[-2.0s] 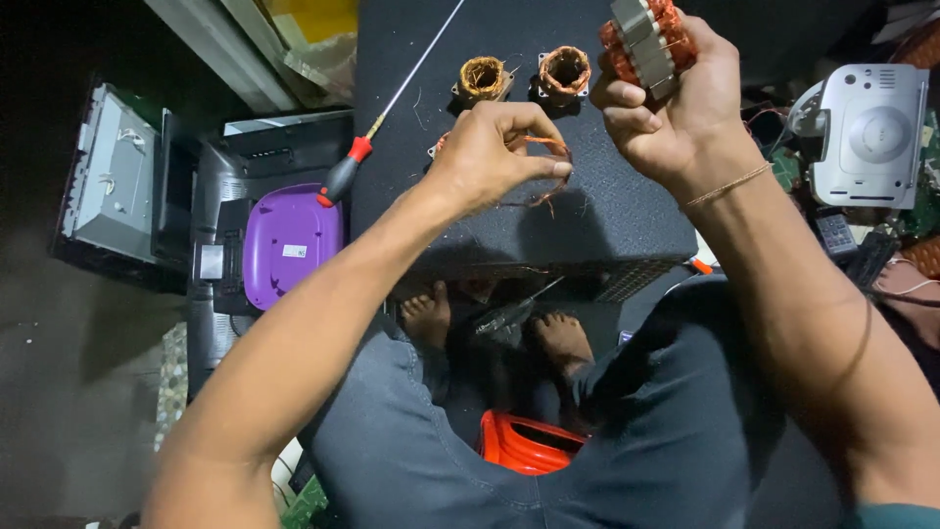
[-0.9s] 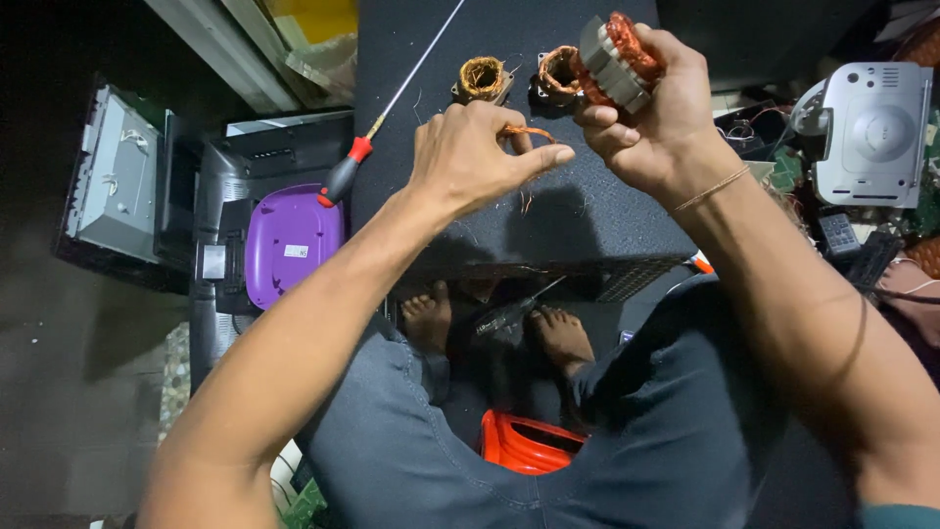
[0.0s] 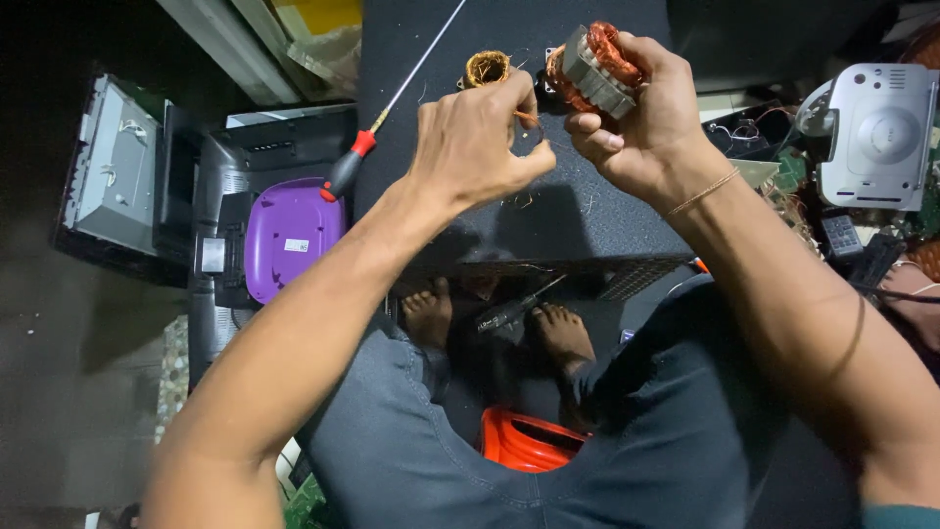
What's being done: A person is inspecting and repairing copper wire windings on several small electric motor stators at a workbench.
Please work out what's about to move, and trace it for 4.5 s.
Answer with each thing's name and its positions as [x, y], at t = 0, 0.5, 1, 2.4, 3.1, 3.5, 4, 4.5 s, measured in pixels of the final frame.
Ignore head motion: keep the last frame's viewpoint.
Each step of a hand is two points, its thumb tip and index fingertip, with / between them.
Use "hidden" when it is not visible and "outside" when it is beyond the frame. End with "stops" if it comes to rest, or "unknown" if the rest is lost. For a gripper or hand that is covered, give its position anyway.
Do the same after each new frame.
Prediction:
motor stator with red-copper windings: [602, 71] [604, 67] [598, 60] [600, 88] [569, 166] [569, 179] [563, 194] [563, 194]
loose copper wire bundle: [527, 140] [528, 143] [539, 194] [510, 153] [497, 163] [521, 156] [516, 138] [519, 148]
left hand: [542, 145]/[522, 123] [566, 146]/[516, 118] [561, 153]/[528, 142] [498, 127]/[509, 135] [500, 122]/[508, 126] [519, 115]/[529, 122] [533, 149]/[515, 118] [540, 157]/[536, 167]
right hand: [615, 37]/[584, 59] [623, 34]/[586, 57] [622, 30]/[585, 55] [615, 62]/[585, 78] [571, 147]/[588, 164] [551, 161]/[554, 184] [538, 150]/[541, 160] [542, 145]/[542, 158]

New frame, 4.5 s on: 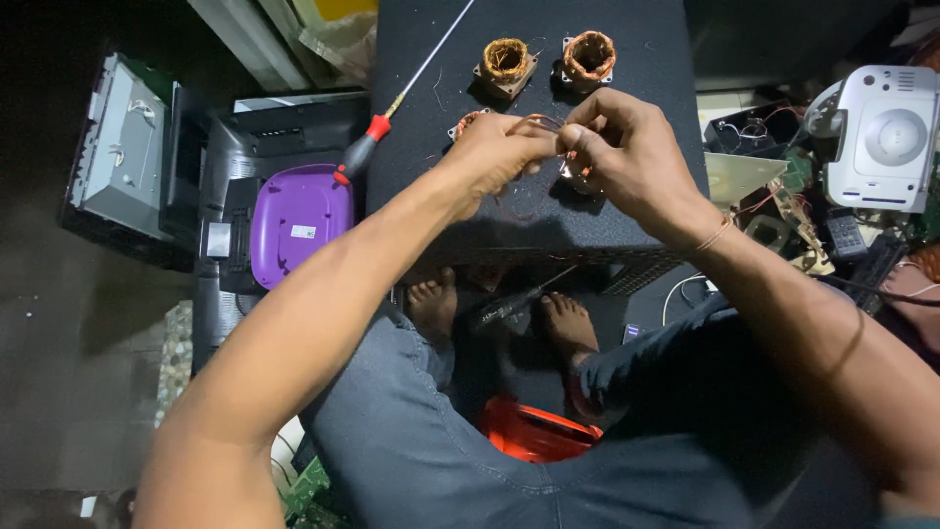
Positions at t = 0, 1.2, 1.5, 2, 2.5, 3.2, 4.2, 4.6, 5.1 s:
loose copper wire bundle: [540, 132] [544, 140] [542, 150] [537, 151] [526, 124] [553, 145] [525, 145] [527, 176] [501, 201]
left hand: [561, 142]/[556, 152] [551, 132]/[546, 136] [556, 132]/[554, 135] [562, 130]/[553, 136] [543, 115]/[536, 117] [544, 112]/[560, 108] [525, 83]/[542, 108] [550, 106]/[562, 147] [538, 143]/[543, 179]
right hand: [565, 129]/[564, 142] [570, 127]/[584, 145] [579, 117]/[585, 134] [557, 136]/[562, 154] [559, 141]/[562, 157] [600, 95]/[613, 125] [606, 148]/[607, 146] [565, 157]/[557, 137] [571, 181]/[558, 171]

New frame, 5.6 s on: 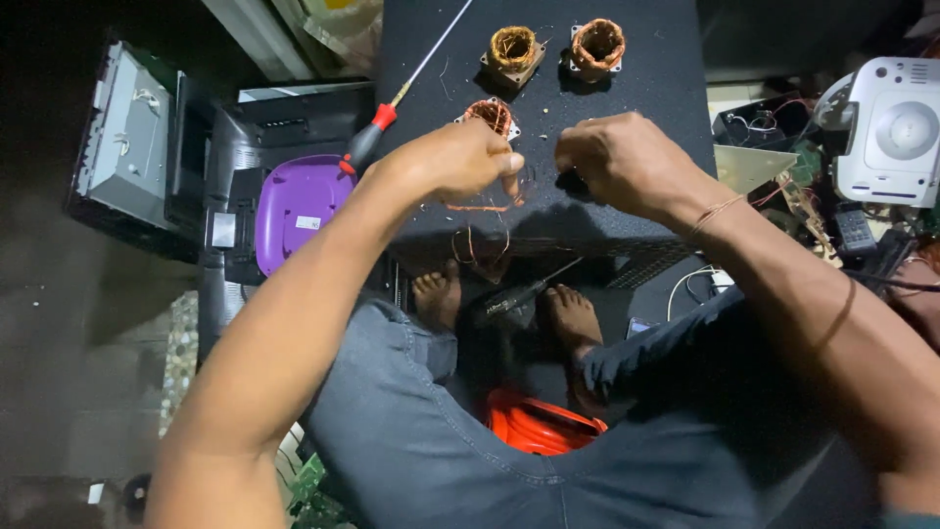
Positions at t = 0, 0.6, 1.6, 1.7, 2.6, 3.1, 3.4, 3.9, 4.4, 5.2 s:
loose copper wire bundle: [489, 207] [508, 171] [527, 75] [532, 79] [500, 80] [509, 32] [519, 77] [489, 67] [487, 34] [453, 79]
left hand: [518, 167]/[511, 194] [505, 152]/[506, 152] [448, 51]/[482, 87] [514, 139]/[523, 111] [468, 61]/[458, 114] [487, 60]/[454, 113] [490, 51]/[466, 108] [475, 18]/[488, 27] outside [389, 4]/[426, 14]
right hand: [575, 159]/[560, 168] [565, 157]/[559, 156] [574, 104]/[565, 122] [576, 98]/[565, 118] [593, 109]/[593, 132] [541, 122]/[546, 114] [534, 92]/[528, 124] [528, 80]/[536, 132] [524, 84]/[569, 123] [532, 124]/[585, 158]

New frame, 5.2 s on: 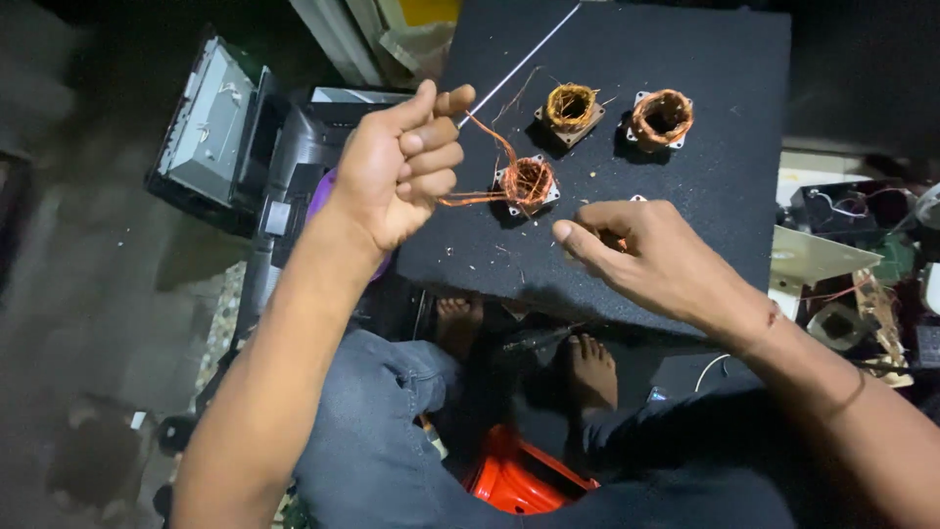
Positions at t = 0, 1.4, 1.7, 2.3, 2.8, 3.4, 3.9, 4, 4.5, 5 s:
loose copper wire bundle: [486, 162] [545, 153] [582, 149] [497, 76] [518, 45] [575, 95] [582, 81] [588, 74] [646, 49] [622, 51]
left hand: [434, 86]/[469, 97] [543, 161]/[545, 167] [565, 146]/[572, 158] [441, 21]/[463, 40] [480, 7]/[509, 26] [487, 45]/outside [567, 121]/[550, 129] [579, 121]/[560, 135] [618, 155]/[608, 159] [587, 125]/[610, 122]
right hand: [555, 226]/[605, 270] [557, 150]/[541, 180] [596, 145]/[647, 193] [623, 216]/[677, 259] [612, 163]/[594, 179] [588, 124]/[574, 133] [602, 101]/[590, 117] [612, 87]/[599, 110] [666, 75]/[645, 89] [640, 91]/[620, 87]

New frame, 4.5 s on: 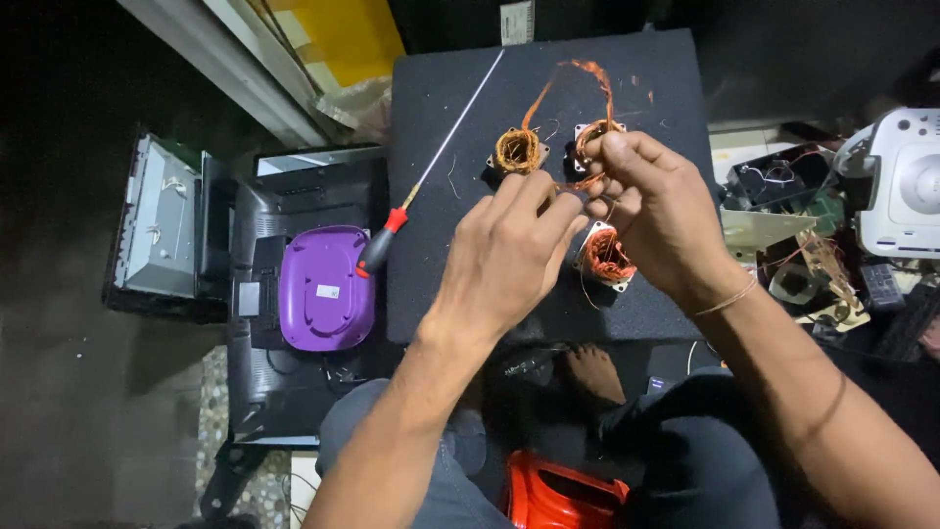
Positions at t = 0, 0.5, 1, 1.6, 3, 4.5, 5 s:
loose copper wire bundle: [580, 121] [560, 127] [575, 161] [550, 162] [579, 146] [524, 231] [405, 157]
left hand: [579, 218]/[570, 221] [546, 199]/[566, 194] [518, 211]/[534, 213] [516, 190]/[507, 192] [540, 187]/[547, 123] [498, 172]/[510, 156] [368, 137]/[376, 128]
right hand: [603, 136]/[586, 149] [584, 155]/[564, 149] [592, 153]/[573, 153] [559, 191]/[552, 170] [594, 223]/[590, 215] [541, 265]/[535, 266] [606, 249]/[594, 234]

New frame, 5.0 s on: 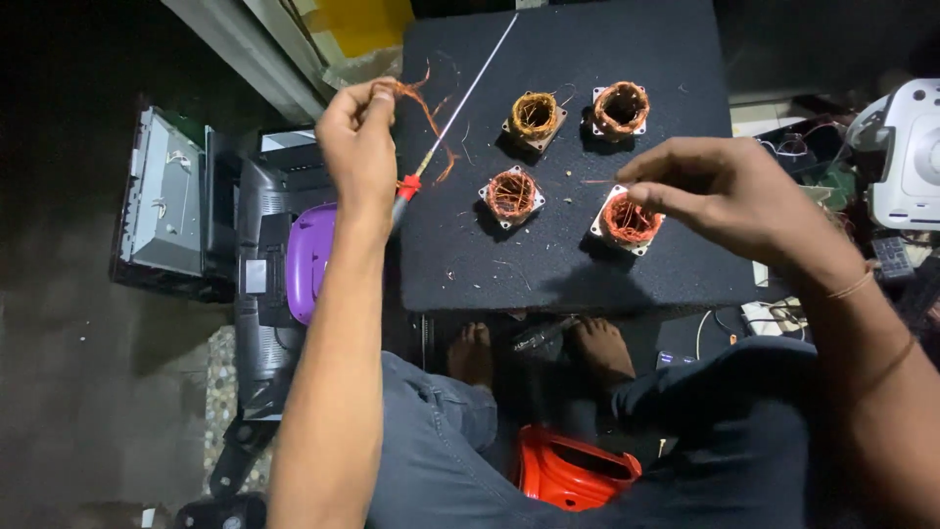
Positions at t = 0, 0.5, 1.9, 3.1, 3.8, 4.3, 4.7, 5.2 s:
motor stator with red-copper windings: [629, 219] [629, 219] [621, 237] [632, 155] [547, 238] [576, 167] [564, 148] [572, 159]
loose copper wire bundle: [421, 115] hidden hidden [465, 235] [502, 262] [526, 279] [538, 279] [556, 284]
left hand: [384, 92]/[393, 83] [481, 178]/[452, 162] [596, 132]/[592, 148] [596, 215]/[586, 228] [536, 165]/[533, 170] [543, 184]/[558, 194] [585, 171]/[574, 185] [574, 171]/[575, 224]
right hand: [631, 201]/[617, 188] [645, 266]/[648, 172] [638, 280]/[597, 198] [615, 196]/[654, 115] [577, 267]/[549, 178] [617, 162]/[589, 123] [595, 130]/[564, 122] [614, 98]/[595, 125]

